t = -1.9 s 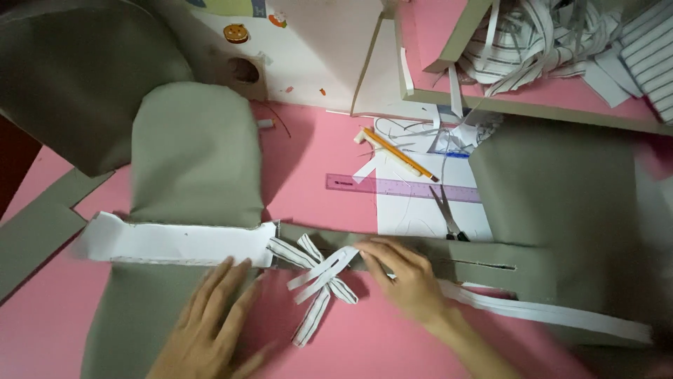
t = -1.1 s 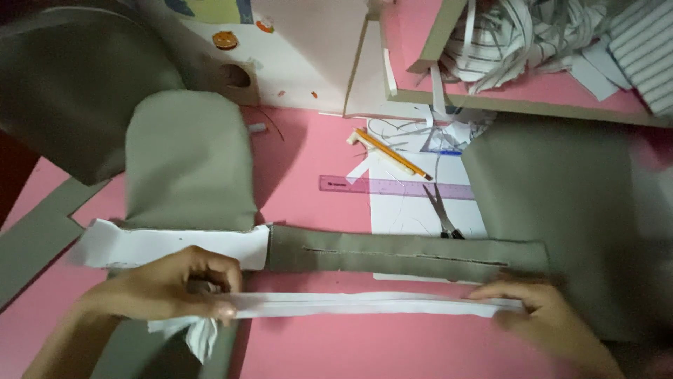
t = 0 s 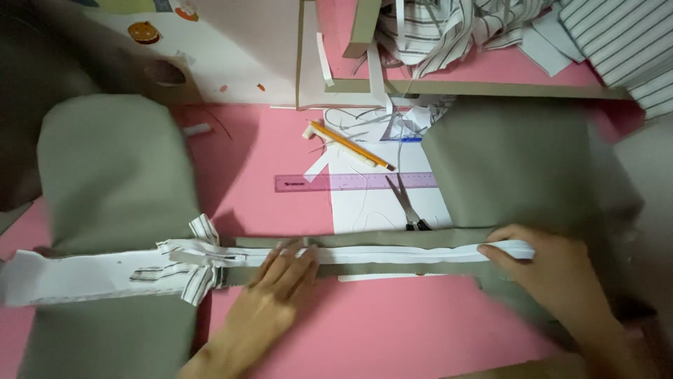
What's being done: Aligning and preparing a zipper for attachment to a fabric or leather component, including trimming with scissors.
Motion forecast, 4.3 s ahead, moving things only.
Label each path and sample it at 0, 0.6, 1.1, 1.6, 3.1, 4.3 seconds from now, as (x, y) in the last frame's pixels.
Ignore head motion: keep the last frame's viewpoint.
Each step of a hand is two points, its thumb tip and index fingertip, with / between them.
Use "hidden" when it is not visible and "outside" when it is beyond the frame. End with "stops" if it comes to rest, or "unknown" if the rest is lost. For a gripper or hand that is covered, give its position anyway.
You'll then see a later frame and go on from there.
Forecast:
white zipper with striped fabric bow: (352, 255) (361, 253) (364, 255) (359, 257) (322, 269) (348, 279)
olive leather strip with slit: (368, 240) (378, 236) (378, 238) (367, 239) (343, 253) (358, 267)
left hand: (296, 285)/(313, 263) (328, 268)/(322, 265) (334, 258)/(321, 238) (331, 261)/(328, 236) (316, 270)/(335, 244) (320, 276)/(315, 267)
right hand: (485, 252)/(490, 249) (494, 255)/(498, 245) (474, 247)/(485, 236) (400, 261)/(410, 250) (350, 271)/(332, 269) (440, 290)/(440, 293)

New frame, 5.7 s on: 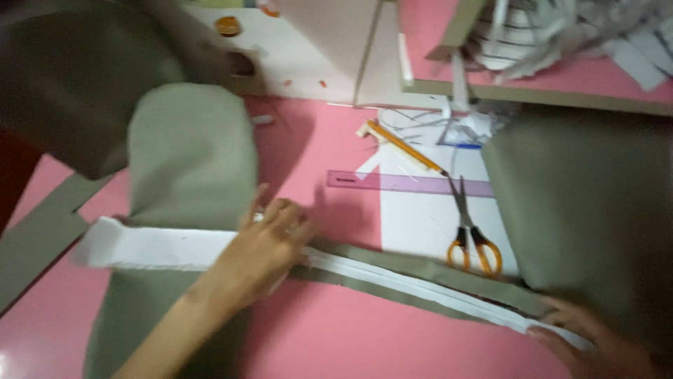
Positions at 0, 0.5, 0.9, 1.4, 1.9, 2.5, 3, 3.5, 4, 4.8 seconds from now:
white zipper with striped fabric bow: (405, 284) (389, 313) (401, 283) (405, 283) (409, 281) (396, 291) (408, 293) (411, 292) (418, 292) (409, 276)
left hand: (300, 257)/(314, 226) (249, 300)/(271, 277) (256, 269)/(273, 246) (305, 303)/(324, 282) (323, 308)/(338, 283) (361, 322)/(355, 288) (309, 297)/(307, 268) (314, 286)/(315, 254) (312, 267)/(316, 265) (308, 251)/(338, 242)
right hand: (536, 331)/(541, 301) (525, 352)/(520, 340) (538, 322)/(537, 317) (553, 321)/(552, 317) (555, 325)/(544, 316) (559, 341)/(560, 339) (566, 349)/(560, 350) (567, 334)/(563, 327) (577, 336)/(579, 341) (504, 301)/(528, 278)

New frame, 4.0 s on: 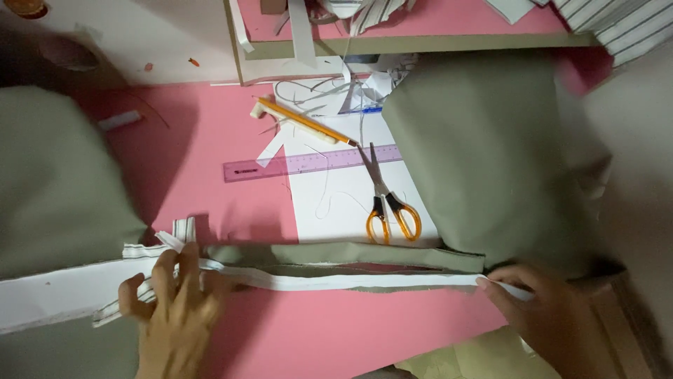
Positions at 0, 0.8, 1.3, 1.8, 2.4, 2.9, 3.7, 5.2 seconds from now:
white zipper with striped fabric bow: (331, 281) (324, 265) (314, 253) (307, 243) (253, 250) (260, 250) (262, 247) (253, 249)
olive leather strip with slit: (342, 255) (330, 250) (320, 238) (312, 228) (354, 213) stops
left hand: (207, 285)/(209, 281) (213, 262)/(246, 244) (219, 259)/(241, 241) (198, 257)/(217, 243) (366, 228)/(359, 204) (358, 217)/(354, 217) (358, 211)/(362, 208) (359, 216)/(365, 213)
right hand: (488, 285)/(491, 289) (419, 268)/(437, 241) (426, 247)/(427, 228) (396, 225)/(395, 212) (396, 211)/(388, 198) (425, 229)/(423, 161) (408, 267)/(401, 263) (404, 216)/(398, 194)

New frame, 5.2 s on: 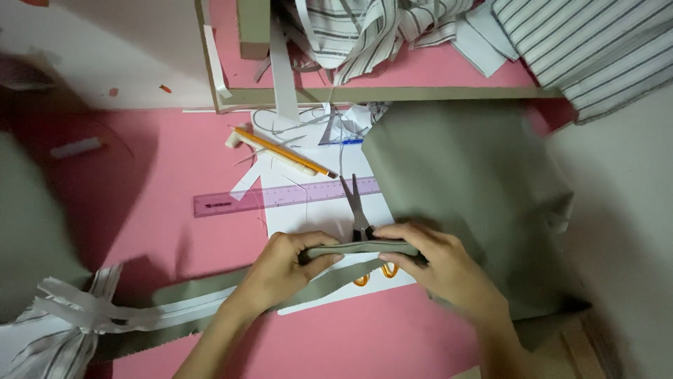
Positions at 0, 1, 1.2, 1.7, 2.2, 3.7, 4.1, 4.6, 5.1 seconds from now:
white zipper with striped fabric bow: (223, 298) (221, 302) (223, 301) (242, 294) (252, 294) (266, 286) (262, 281) (238, 300) (253, 302)
olive leather strip with slit: (331, 249) (335, 252) (337, 254) (350, 257) (352, 260) (387, 271) (381, 268) (362, 261) (372, 254)
left hand: (338, 258)/(344, 254) (343, 257)/(347, 255) (344, 269)/(343, 257) (365, 273)/(353, 273) (362, 270)/(366, 266) (371, 279)/(374, 274) (358, 270)/(365, 259) (383, 278)/(376, 263) (376, 267)/(374, 267)
right hand: (384, 258)/(378, 235) (385, 248)/(384, 250) (386, 250)/(385, 253) (385, 256)/(383, 252) (388, 268)/(383, 253) (406, 267)/(407, 272) (405, 263)/(393, 258) (402, 261)/(390, 249) (404, 269)/(394, 241)

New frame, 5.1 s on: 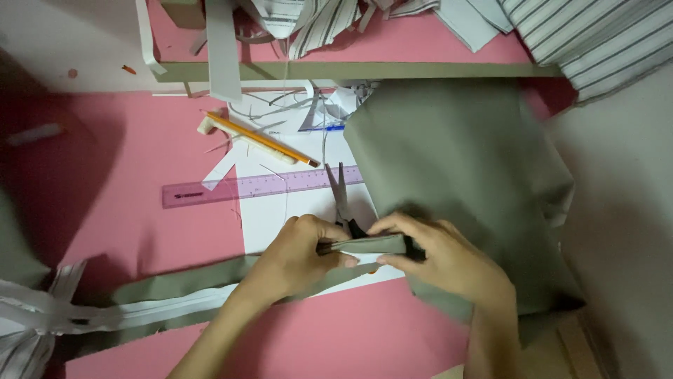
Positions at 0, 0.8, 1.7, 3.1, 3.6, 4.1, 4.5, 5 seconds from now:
white zipper with striped fabric bow: (216, 298) (189, 309) (237, 289) (246, 291) (248, 287) (251, 292) (251, 290) (223, 294)
olive leather strip with slit: (347, 246) (333, 255) (253, 268) (263, 273) (258, 270) (261, 271) (263, 269) (229, 276)
left hand: (352, 261)/(350, 260) (342, 286)/(341, 265) (79, 319)/(78, 321) (90, 314)/(92, 312) (94, 337)/(84, 316) (92, 338)/(110, 319) (98, 334)/(107, 319) (285, 297)/(310, 279)
right hand: (380, 262)/(371, 233) (374, 257)/(374, 249) (375, 255)/(376, 253) (387, 262)/(373, 244) stops

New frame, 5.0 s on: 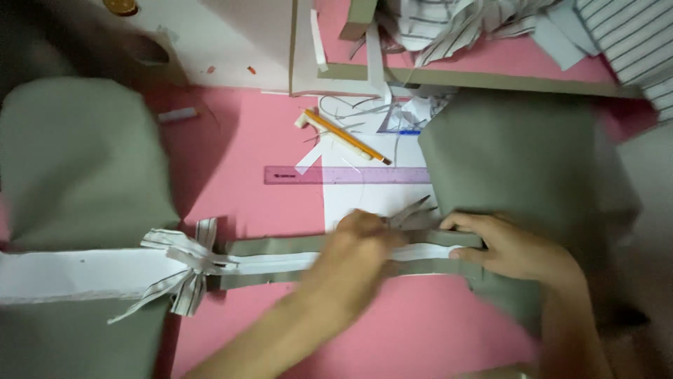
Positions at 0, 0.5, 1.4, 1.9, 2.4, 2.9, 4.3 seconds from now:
white zipper with striped fabric bow: (305, 260) (325, 257) (325, 265) (318, 269) (317, 269) (313, 269) (308, 277)
olive leather strip with slit: (310, 245) (340, 239) (344, 242) (335, 246) (334, 251) (333, 251) (324, 263)
left hand: (372, 261)/(396, 247) (438, 256)/(432, 247) (446, 256)/(446, 247) (439, 259)/(432, 258) (436, 262)/(423, 265) (433, 266)/(419, 268) (430, 271)/(421, 270)
right hand: (451, 254)/(442, 236) (451, 254)/(443, 228) (468, 262)/(479, 237) (465, 268)/(475, 254) (464, 267)/(480, 249) (464, 266)/(482, 251) (423, 203)/(421, 187)

